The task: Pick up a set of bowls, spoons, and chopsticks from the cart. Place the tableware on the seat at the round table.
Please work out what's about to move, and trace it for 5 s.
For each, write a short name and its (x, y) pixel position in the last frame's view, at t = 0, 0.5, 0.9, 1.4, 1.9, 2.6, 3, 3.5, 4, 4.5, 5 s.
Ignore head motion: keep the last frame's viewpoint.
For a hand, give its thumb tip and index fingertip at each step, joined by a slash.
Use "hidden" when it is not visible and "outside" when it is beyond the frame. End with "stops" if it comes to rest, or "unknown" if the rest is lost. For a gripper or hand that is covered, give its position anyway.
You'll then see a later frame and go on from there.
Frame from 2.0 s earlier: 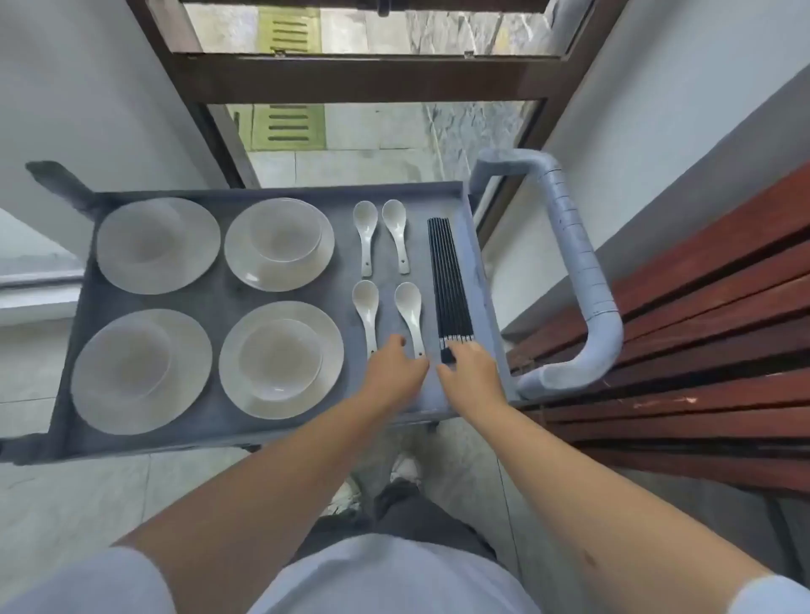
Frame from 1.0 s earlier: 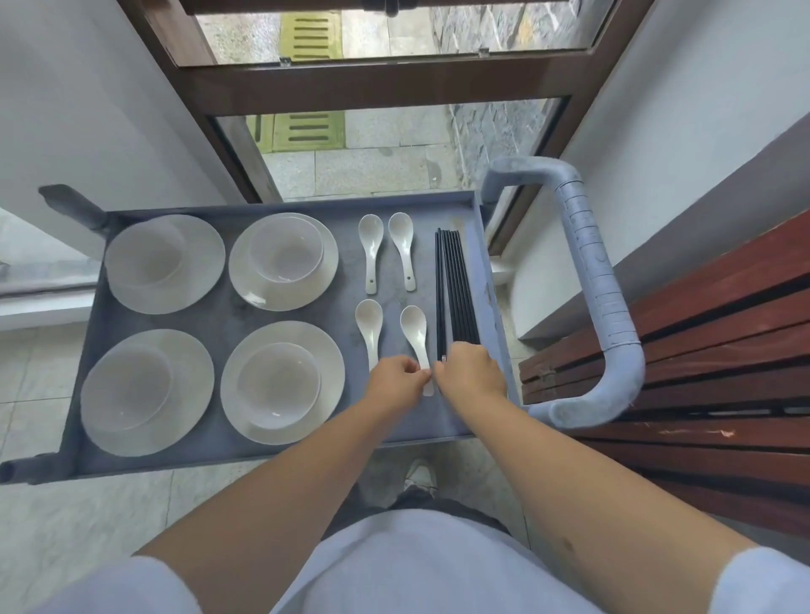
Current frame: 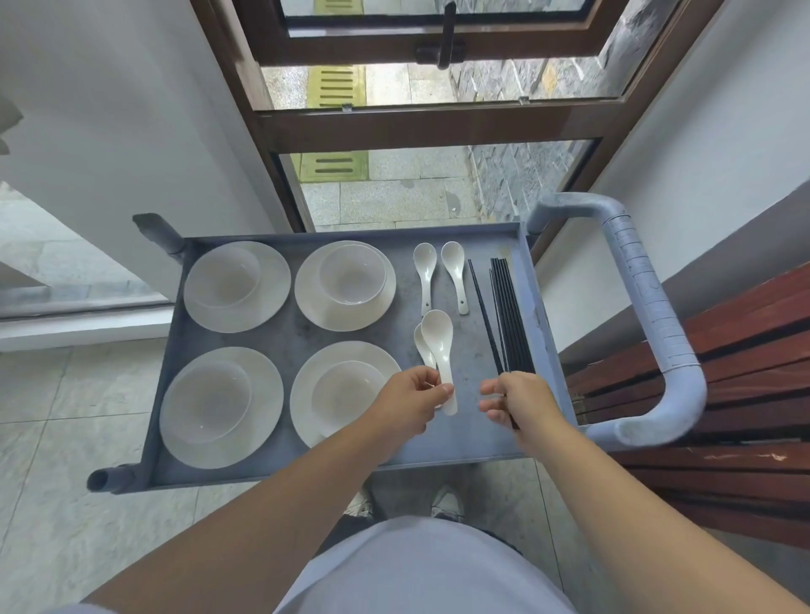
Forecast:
white ceramic spoon: (440, 348) (433, 356) (424, 357) (411, 354) (402, 358) (379, 385) (322, 557) outside hidden hidden hidden
pair of black chopsticks: (490, 335) (493, 345) (438, 337) (416, 342) (405, 348) (381, 363) (305, 535) outside hidden hidden hidden
white bowl: (349, 396) (349, 396) (349, 396) (356, 400) (360, 405) (348, 457) outside outside hidden hidden hidden
white plate: (347, 395) (347, 395) (347, 395) (349, 399) (353, 402) (340, 454) outside outside hidden hidden hidden
left hand: (451, 388)/(445, 394) (444, 394)/(442, 401) (405, 402)/(410, 411) (325, 409)/(295, 417) (327, 419)/(298, 410) (304, 471)/(253, 444) outside outside unknown
right hand: (496, 393)/(483, 391) (464, 374)/(451, 389) (408, 372)/(407, 395) (405, 380)/(405, 387) (404, 388)/(407, 396) (387, 414)/(387, 417) (362, 574)/(359, 583) outside unknown

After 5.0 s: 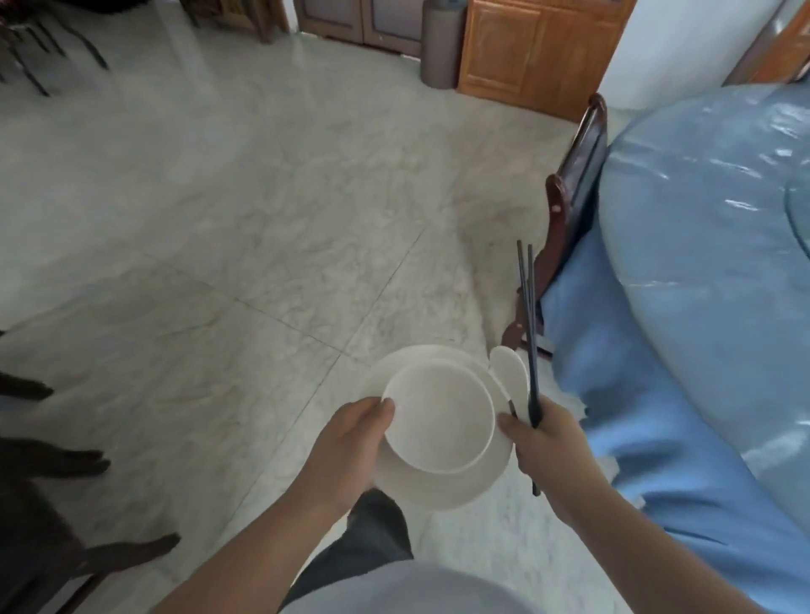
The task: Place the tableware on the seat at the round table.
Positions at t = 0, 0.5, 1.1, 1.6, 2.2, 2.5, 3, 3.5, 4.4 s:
white ceramic spoon: (513, 380) (513, 199) (604, 122) (661, 146) (663, 221) (671, 225) (682, 220) (677, 169) (666, 192)
pair of black chopsticks: (532, 365) (529, 184) (623, 107) (678, 147) (676, 224) (686, 229) (696, 225) (696, 174) (700, 214)
white bowl: (438, 417) (449, 213) (543, 129) (618, 138) (641, 210) (653, 214) (657, 216) (668, 192) (657, 212)
white plate: (437, 427) (445, 206) (545, 120) (617, 120) (637, 198) (649, 200) (659, 200) (663, 190) (663, 190)
left hand: (393, 394)/(414, 414) (420, 151)/(435, 169) (532, 76)/(542, 85) (635, 65)/(633, 88) (665, 168)/(655, 184) (672, 175)/(666, 186) (670, 177)/(655, 183) (682, 165)/(689, 176) (663, 173)/(669, 180)
right hand: (503, 417)/(503, 417) (496, 218)/(499, 217) (586, 133)/(587, 130) (631, 153)/(629, 150) (643, 219)/(639, 217) (652, 222)/(646, 220) (663, 219)/(656, 218) (664, 166)/(653, 173) (670, 204)/(667, 205)

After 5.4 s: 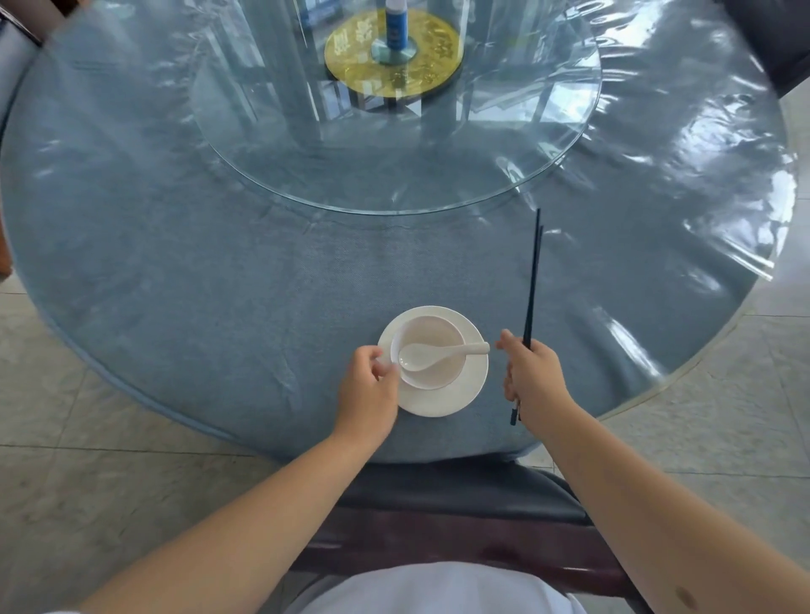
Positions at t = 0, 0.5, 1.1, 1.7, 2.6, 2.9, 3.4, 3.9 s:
pair of black chopsticks: (529, 317) (528, 369) (475, 366) (462, 367) (462, 367) (461, 367) (461, 368) (462, 378)
left hand: (391, 361)/(385, 350) (526, 438)/(532, 453) (483, 436)/(490, 439) (463, 431)/(469, 431) (466, 438)/(464, 431) (462, 441)/(463, 434) (460, 441)/(448, 430) (432, 452)/(403, 372)
right hand: (502, 333)/(494, 353) (510, 366)/(492, 398) (472, 403)/(466, 402) (463, 402)/(469, 404) (463, 398)/(471, 406) (464, 402)/(469, 409) (470, 404)/(477, 414) (472, 462)/(498, 386)

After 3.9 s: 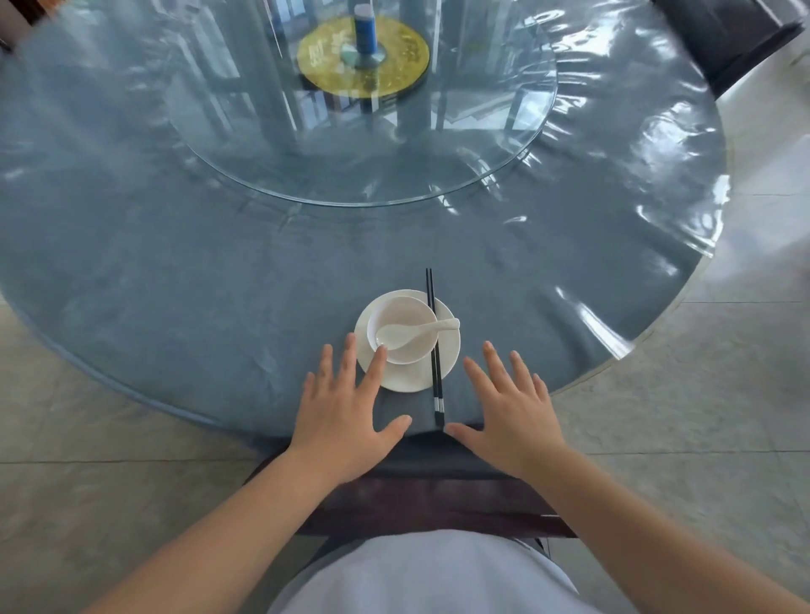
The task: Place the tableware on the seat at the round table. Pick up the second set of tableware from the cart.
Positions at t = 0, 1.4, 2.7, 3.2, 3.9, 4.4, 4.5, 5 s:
left hand: (406, 415)/(378, 344) outside outside outside outside outside outside outside
right hand: (445, 425)/(468, 356) outside outside outside outside outside outside outside

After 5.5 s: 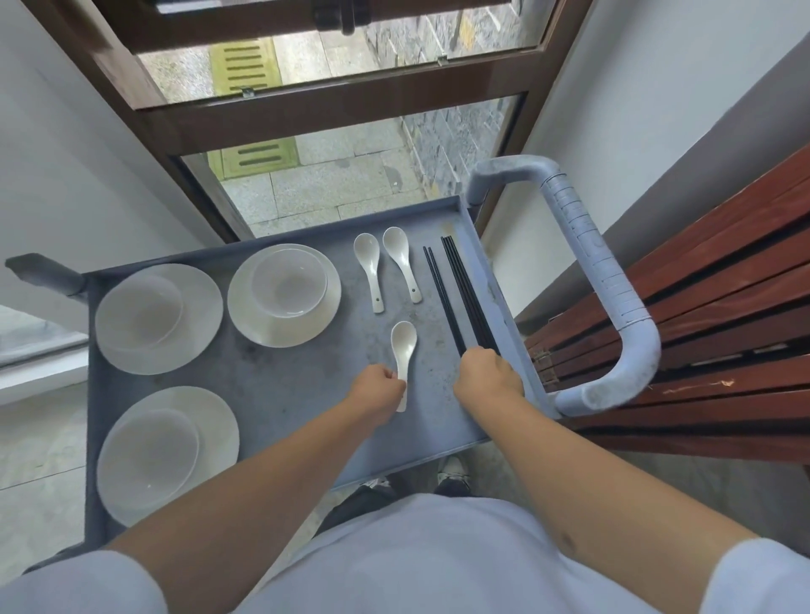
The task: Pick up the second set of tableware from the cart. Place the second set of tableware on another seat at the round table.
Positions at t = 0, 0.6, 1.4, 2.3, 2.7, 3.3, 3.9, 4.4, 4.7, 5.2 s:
white ceramic spoon: (402, 354) (414, 355) (444, 345) (247, 393) (229, 379) (244, 384) (298, 399) (469, 533) outside outside
pair of black chopsticks: (448, 310) (459, 344) (497, 304) (249, 346) (222, 357) (236, 368) (304, 378) (487, 522) outside outside
white bowl: (149, 457) (149, 457) (149, 457) (149, 457) (151, 454) (191, 443) (240, 439) (384, 519) outside outside
white plate: (168, 457) (168, 457) (168, 457) (168, 457) (168, 458) (200, 444) (247, 442) (386, 520) outside outside
left hand: (394, 387)/(395, 392) (406, 385)/(414, 392) (447, 384)/(456, 385) (186, 461)/(190, 457) (116, 476)/(103, 493) (148, 463)/(120, 468) (198, 440)/(177, 428) (363, 489)/(378, 461) outside outside
right hand: (473, 380)/(472, 373) (462, 393)/(464, 392) (461, 346)/(463, 381) (230, 423)/(245, 431) (233, 410)/(238, 419) (249, 411)/(247, 416) (295, 428)/(286, 412) (443, 554)/(445, 541) outside outside

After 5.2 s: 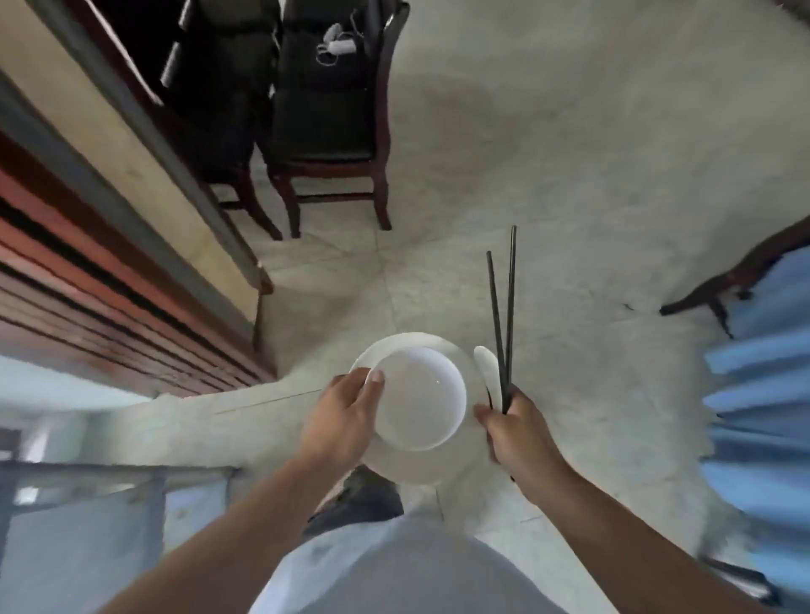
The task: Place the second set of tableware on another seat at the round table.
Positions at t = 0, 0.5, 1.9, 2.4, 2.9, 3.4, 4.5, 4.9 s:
white ceramic spoon: (489, 373) (623, 257) outside outside outside outside outside outside
pair of black chopsticks: (505, 357) (647, 250) outside outside outside outside outside outside
white bowl: (415, 398) (553, 243) outside outside outside outside outside outside
white plate: (418, 408) (554, 253) outside outside outside outside outside outside
left hand: (378, 369)/(391, 375) (547, 187)/(553, 210) outside outside outside outside outside outside
right hand: (476, 406)/(472, 390) (601, 278)/(602, 267) outside outside outside outside outside outside

